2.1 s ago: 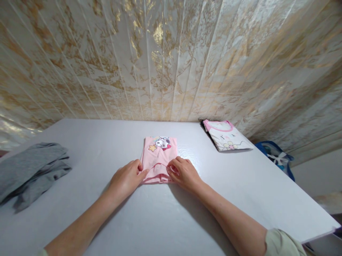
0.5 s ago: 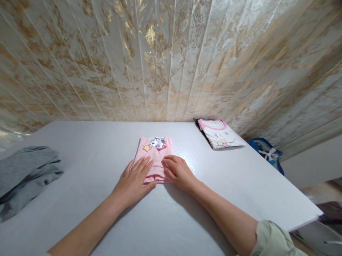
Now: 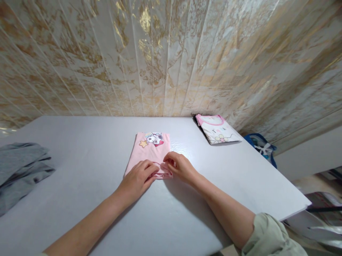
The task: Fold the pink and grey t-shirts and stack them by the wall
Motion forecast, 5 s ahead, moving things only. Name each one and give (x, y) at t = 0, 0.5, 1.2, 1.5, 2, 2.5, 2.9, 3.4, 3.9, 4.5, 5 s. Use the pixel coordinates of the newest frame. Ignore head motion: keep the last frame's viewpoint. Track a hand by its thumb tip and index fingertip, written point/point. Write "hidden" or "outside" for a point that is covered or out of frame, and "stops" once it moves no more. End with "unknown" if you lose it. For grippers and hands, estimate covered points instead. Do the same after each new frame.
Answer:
pink Snoopy t-shirt: (150, 154) (150, 154) (151, 153) (151, 153) (150, 153) (150, 154) (152, 154) (146, 156) (145, 163) (146, 163) (140, 164)
left hand: (155, 176)/(159, 174) (162, 178)/(167, 174) (165, 175)/(167, 174) (164, 176)/(168, 174) (165, 177)/(169, 175) (164, 179)/(167, 177) (146, 175)/(153, 171) (122, 156)/(121, 156) (127, 143)/(128, 142) (129, 142)/(131, 144) (131, 134)/(132, 134)
right hand: (168, 164)/(165, 164) (172, 173)/(168, 171) (169, 177)/(173, 172) (172, 173)/(170, 169) (170, 176)/(173, 170) (169, 175)/(171, 173) (166, 167)/(167, 169) (173, 158)/(167, 155) (164, 167)/(157, 166) (169, 160)/(165, 160) (165, 165)/(161, 166)

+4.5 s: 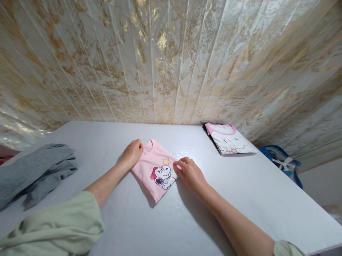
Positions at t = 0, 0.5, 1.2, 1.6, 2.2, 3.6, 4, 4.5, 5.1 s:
pink Snoopy t-shirt: (155, 169) (150, 169) (147, 168) (148, 164) (148, 160) (150, 159) (152, 162) (150, 160) (149, 163)
left hand: (141, 147)/(142, 149) (143, 140)/(144, 140) (138, 170)/(134, 158) (137, 154)/(141, 146) (161, 181)/(161, 166) (161, 181)/(162, 167) (148, 165)/(144, 153) (146, 162)/(143, 151) (132, 159)/(131, 156)
right hand: (178, 168)/(173, 167) (174, 173)/(170, 174) (160, 189)/(156, 172) (160, 190)/(157, 170) (162, 169)/(157, 161) (154, 136)/(153, 130) (157, 155)/(158, 144) (149, 172)/(152, 157) (173, 159)/(170, 157)

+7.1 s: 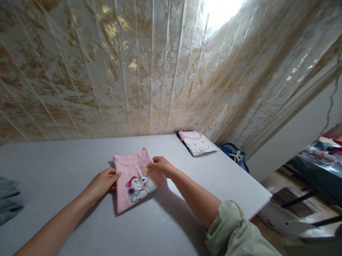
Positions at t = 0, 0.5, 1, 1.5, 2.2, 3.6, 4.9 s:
pink Snoopy t-shirt: (136, 178) (163, 174) (187, 145) (202, 134) (199, 138) stops
left hand: (128, 174)/(122, 176) (159, 164)/(158, 165) (152, 164)/(152, 169) stops
right hand: (150, 167)/(151, 167) (160, 165)/(161, 167) (190, 145)/(189, 147) (203, 135)/(202, 135) (209, 138)/(204, 134) (193, 135)/(192, 135) (188, 141)/(188, 137)

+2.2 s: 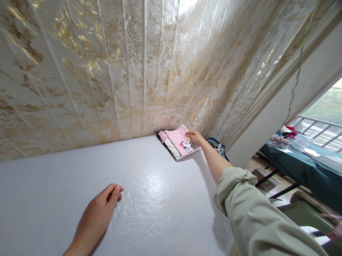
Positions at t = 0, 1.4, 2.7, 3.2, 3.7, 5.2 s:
left hand: (121, 188)/(121, 193) (121, 188)/(121, 194) (121, 188)/(122, 194) (121, 188)/(122, 195) (119, 189)/(123, 194) (26, 221)/(34, 220)
right hand: (192, 137)/(186, 134) (175, 136)/(174, 136) (169, 144)/(170, 139) (177, 142)/(180, 139) (153, 156)/(153, 148) (124, 196)/(123, 183)

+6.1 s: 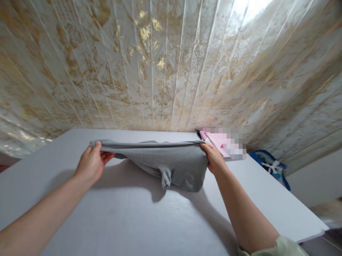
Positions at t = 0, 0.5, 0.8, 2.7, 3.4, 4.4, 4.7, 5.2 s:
grey t-shirt: (160, 161) (143, 128) (150, 170) (133, 196) (146, 189) (143, 194) (144, 199) (141, 188)
left hand: (101, 142)/(105, 142) (90, 129)/(96, 127) (95, 180)/(91, 183) (115, 159)/(114, 158) (138, 142)/(137, 143) (132, 160)/(138, 159) (143, 170)/(141, 172) (126, 154)/(125, 154)
right hand: (199, 143)/(198, 145) (200, 126)/(197, 123) (193, 169)/(191, 163) (193, 172)/(193, 171) (200, 183)/(200, 185) (207, 169)/(197, 159) (202, 171)/(193, 164) (212, 163)/(207, 162)

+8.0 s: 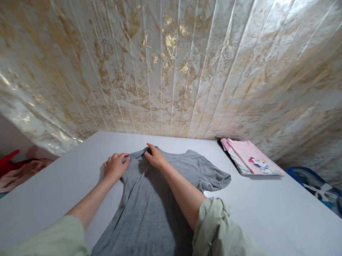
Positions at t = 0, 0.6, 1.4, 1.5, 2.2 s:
left hand: (127, 157)/(128, 156) (135, 151)/(135, 150) (141, 149)/(142, 147) (144, 150)/(144, 149) (140, 147)/(139, 147)
right hand: (146, 154)/(146, 145) (148, 155)/(146, 146) (150, 153)/(147, 152) (150, 153)/(148, 151) (153, 154)/(151, 151)

